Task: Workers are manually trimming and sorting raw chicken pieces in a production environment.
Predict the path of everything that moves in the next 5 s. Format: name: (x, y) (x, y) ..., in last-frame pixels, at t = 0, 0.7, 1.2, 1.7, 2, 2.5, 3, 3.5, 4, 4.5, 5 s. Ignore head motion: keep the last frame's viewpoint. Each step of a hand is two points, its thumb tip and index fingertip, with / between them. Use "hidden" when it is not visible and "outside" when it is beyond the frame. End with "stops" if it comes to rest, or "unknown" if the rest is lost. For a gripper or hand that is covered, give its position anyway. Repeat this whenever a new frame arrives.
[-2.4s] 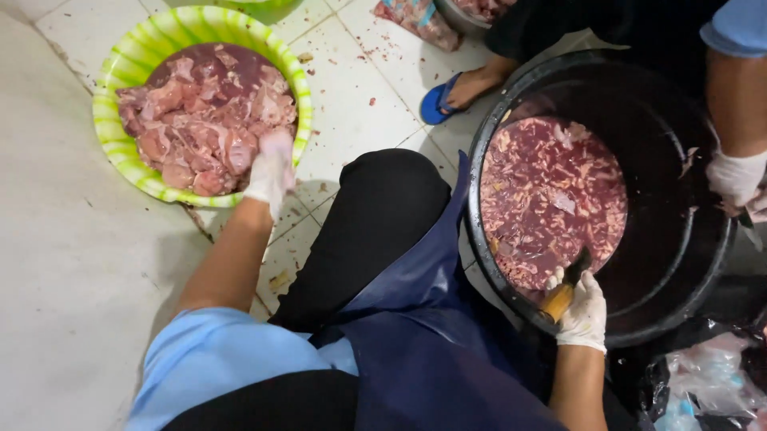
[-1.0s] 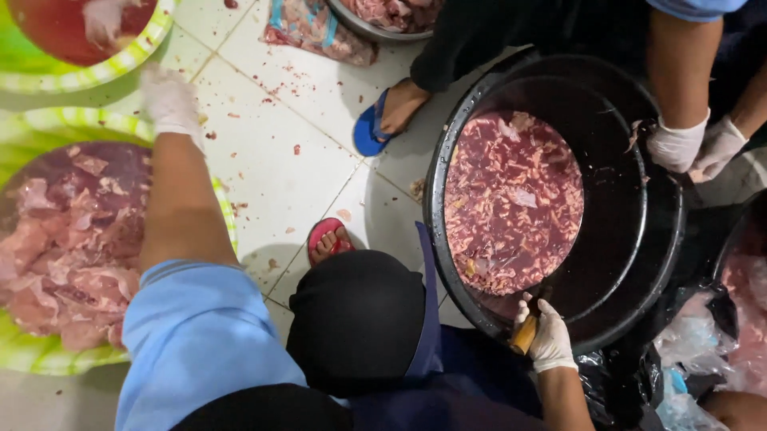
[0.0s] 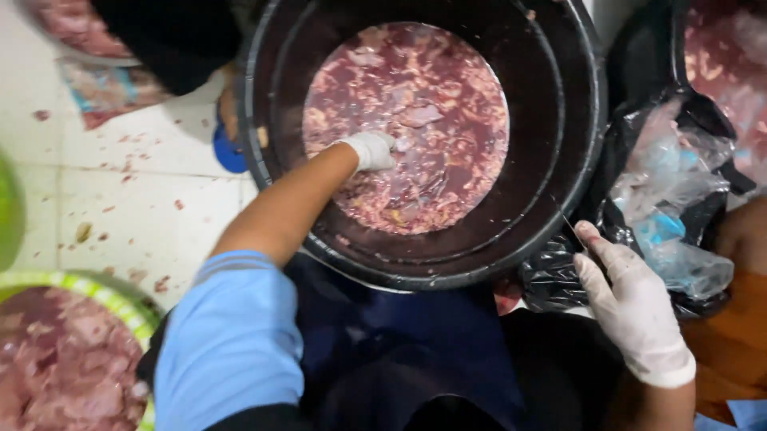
wooden-handled knife: (580, 237) (597, 245) (581, 260) (507, 217) (449, 215) (451, 206) (442, 180) (464, 207) (449, 183) (473, 202) (447, 189)
raw chicken thigh piece: hidden hidden hidden (428, 180) (433, 198) (434, 192) (441, 175) (431, 194) (450, 179) (434, 192) (447, 179)
left hand: (398, 164)/(397, 158) (413, 148)/(420, 128) (439, 163)/(430, 160) (438, 162)/(433, 159) (445, 189)/(439, 175) (452, 190)/(449, 174) (456, 212)/(443, 189) (438, 188)/(435, 182) (454, 216)/(448, 202) (440, 189)/(440, 173) (449, 212)/(443, 203)
right hand: (578, 264)/(583, 230) (593, 271)/(600, 233) (565, 276)/(577, 244) (499, 213)/(499, 187) (451, 215)/(462, 178) (453, 214)/(464, 161) (447, 180)/(454, 151) (458, 205)/(466, 154) (453, 181)/(460, 158) (472, 188)/(463, 158) (445, 189)/(459, 153)

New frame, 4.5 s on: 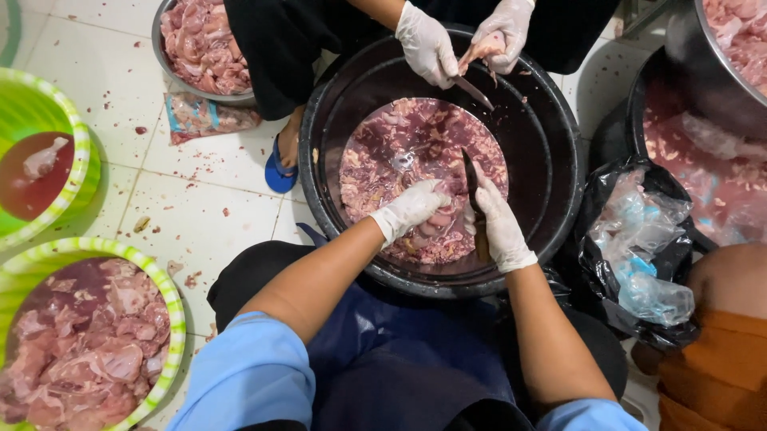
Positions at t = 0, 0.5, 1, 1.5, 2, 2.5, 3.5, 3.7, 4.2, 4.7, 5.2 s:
wooden-handled knife: (475, 201) (456, 193) (474, 198) (453, 191) (476, 197) (459, 207) (467, 205) (468, 192) (504, 194) (466, 209) (459, 205)
raw chicken thigh piece: (445, 206) (456, 188) (451, 201) (456, 191) (451, 203) (447, 197) (447, 199) (446, 199) (442, 207) (446, 193) (450, 197)
left hand: (450, 202)/(451, 193) (456, 216)/(451, 212) (459, 215)/(454, 195) (446, 217)/(443, 210) (456, 220)/(451, 202) (458, 213)/(449, 215) (441, 203)/(433, 191) (438, 204)/(435, 202) (434, 208)/(430, 205) (439, 197)/(428, 188) (452, 203)/(444, 194)
right hand: (474, 188)/(469, 169) (454, 190)/(466, 168) (469, 187)/(461, 188) (448, 193)/(458, 180) (478, 180)/(471, 190) (458, 197)/(464, 168) (462, 192)/(459, 194) (457, 193)/(463, 193) (499, 182)/(499, 184) (464, 197)/(466, 175) (462, 192)/(464, 178)

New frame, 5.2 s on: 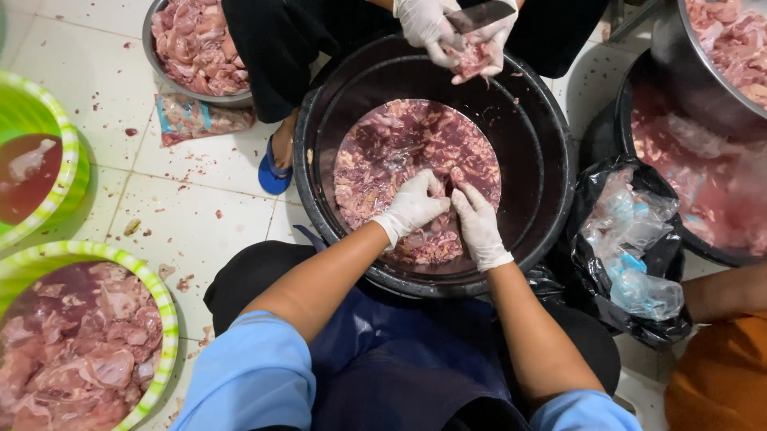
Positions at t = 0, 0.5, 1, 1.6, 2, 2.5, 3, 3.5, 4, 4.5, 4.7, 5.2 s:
wooden-handled knife: (453, 204) (454, 210) (451, 203) (467, 200) (446, 197) (443, 181) (450, 190) (467, 231) (444, 258) (440, 229) (442, 228) (444, 211)
raw chicken thigh piece: (445, 196) (441, 190) (448, 193) (443, 204) (439, 194) (431, 190) (436, 210) (419, 210) (414, 228) (441, 218) (445, 217) (437, 223)
left hand: (447, 202)/(439, 193) (452, 205)/(445, 187) (457, 224)/(450, 217) (448, 191)/(442, 192) (442, 189)/(443, 188) (449, 182)/(442, 173) (446, 184)/(437, 173) (427, 196)/(431, 186) (411, 206)/(426, 199) (447, 200)/(461, 198) (441, 207)/(445, 203) (448, 211)/(449, 198)
right hand: (456, 191)/(457, 177) (454, 197)/(456, 180) (454, 194)/(458, 182) (463, 184)/(456, 188) (446, 192)/(451, 173) (442, 184)/(448, 172) (445, 195)/(451, 185) (470, 203)/(474, 198) (443, 234)/(449, 206) (440, 234)/(455, 211) (440, 235)/(456, 210) (440, 217)/(450, 196)

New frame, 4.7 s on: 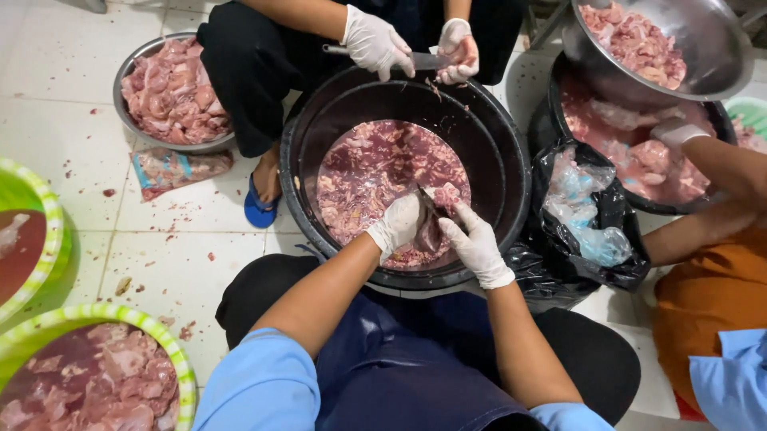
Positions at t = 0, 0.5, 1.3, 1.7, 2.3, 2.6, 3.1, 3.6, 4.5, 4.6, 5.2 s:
wooden-handled knife: (437, 215) (437, 200) (430, 201) (458, 206) (463, 222) (460, 224) (436, 237) (435, 230) (469, 227) (474, 228) (430, 251)
raw chicken thigh piece: (436, 208) (432, 212) (429, 206) (430, 207) (421, 212) (415, 204) (416, 205) (414, 211) (431, 207) (426, 210) (422, 223)
left hand: (430, 202)/(432, 198) (439, 200)/(438, 190) (430, 197)/(430, 181) (426, 193)/(421, 179) (410, 195)/(419, 177) (410, 192)/(417, 168) (408, 198)/(417, 181) (409, 205)/(422, 179) (425, 228)/(428, 188) (421, 233)/(425, 189) (433, 231)/(416, 214)
right hand: (437, 222)/(447, 198) (434, 206)/(440, 186) (430, 204)/(437, 189) (459, 187)/(463, 177) (459, 204)/(457, 196) (457, 210)/(453, 208) (423, 217)/(429, 216) (416, 231)/(424, 226) (445, 218)/(464, 189) (455, 217)/(468, 191) (428, 237)/(436, 209)

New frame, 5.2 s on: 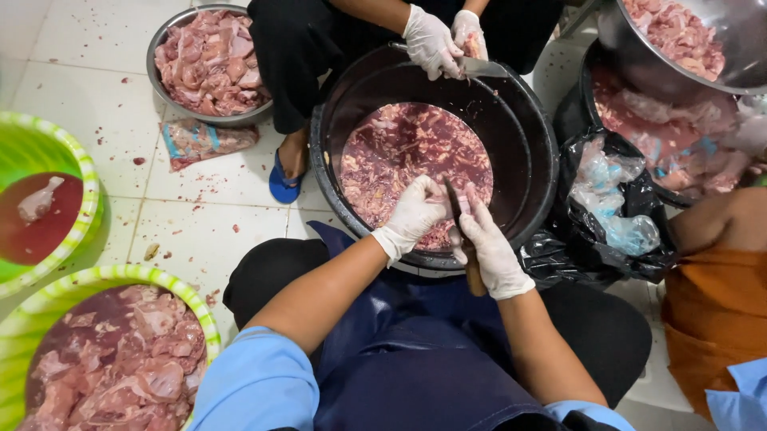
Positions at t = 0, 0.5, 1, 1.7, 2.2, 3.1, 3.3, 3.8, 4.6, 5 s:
wooden-handled knife: (461, 230) (460, 229) (481, 221) (498, 203) (475, 207) (495, 203) (513, 203) (505, 204) (496, 196) (522, 205)
raw chicken thigh piece: (455, 201) (456, 200) (444, 200) (466, 208) (478, 188) (481, 183) (475, 186) (474, 182) (479, 183) (481, 183)
left hand: (466, 210)/(449, 193) (440, 212)/(437, 195) (427, 203)/(422, 185) (472, 217)/(468, 203) (477, 212)/(481, 183) (472, 204)/(471, 171) (469, 203)/(471, 171) (470, 204)/(473, 170) (476, 204)/(477, 170) (477, 202)/(477, 168)
right hand: (462, 216)/(469, 188) (463, 211)/(467, 190) (495, 198)/(479, 212) (505, 189)/(480, 182) (473, 202)/(488, 167) (489, 196)/(496, 173) (513, 183)/(510, 168) (500, 185)/(494, 163) (496, 207)/(498, 183) (516, 188)/(520, 164)

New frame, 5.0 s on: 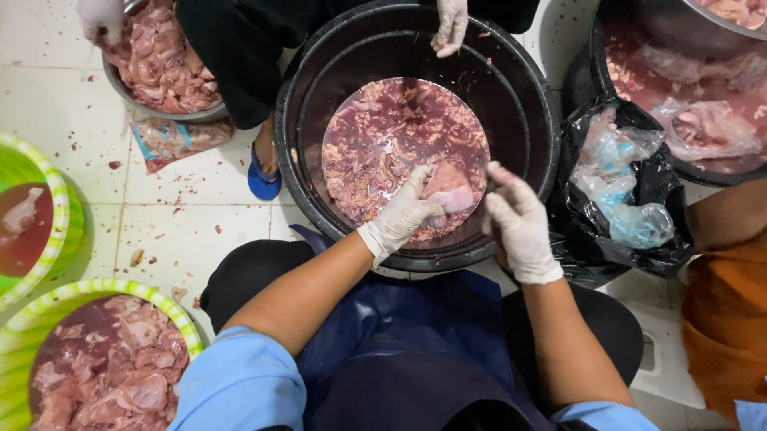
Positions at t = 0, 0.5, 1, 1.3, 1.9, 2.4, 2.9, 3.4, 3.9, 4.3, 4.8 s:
wooden-handled knife: (495, 215) (462, 205) (483, 205) (462, 210) (463, 196) (464, 199) (428, 218) (464, 224) (470, 220) (471, 219) (480, 215)
raw chicken thigh piece: (448, 190) (442, 187) (445, 189) (441, 184) (437, 183) (426, 205) (424, 193) stops
left hand: (444, 213)/(444, 173) (445, 213)/(442, 166) (450, 202)/(438, 160) (442, 198)/(433, 171) (447, 213)/(426, 175) (431, 209)/(417, 191) (420, 207)/(405, 192) (422, 214)/(411, 196) (426, 208)/(410, 194) (424, 207)/(410, 193) (418, 207)/(406, 193)
right hand: (488, 196)/(493, 166) (460, 217)/(465, 185) (479, 191)/(469, 187) (434, 212)/(447, 197) (440, 199)/(447, 186) (444, 201)/(447, 183) (432, 225)/(428, 191) (462, 209)/(457, 176) (462, 203)/(457, 172) (466, 195)/(461, 168) (473, 187)/(470, 161)

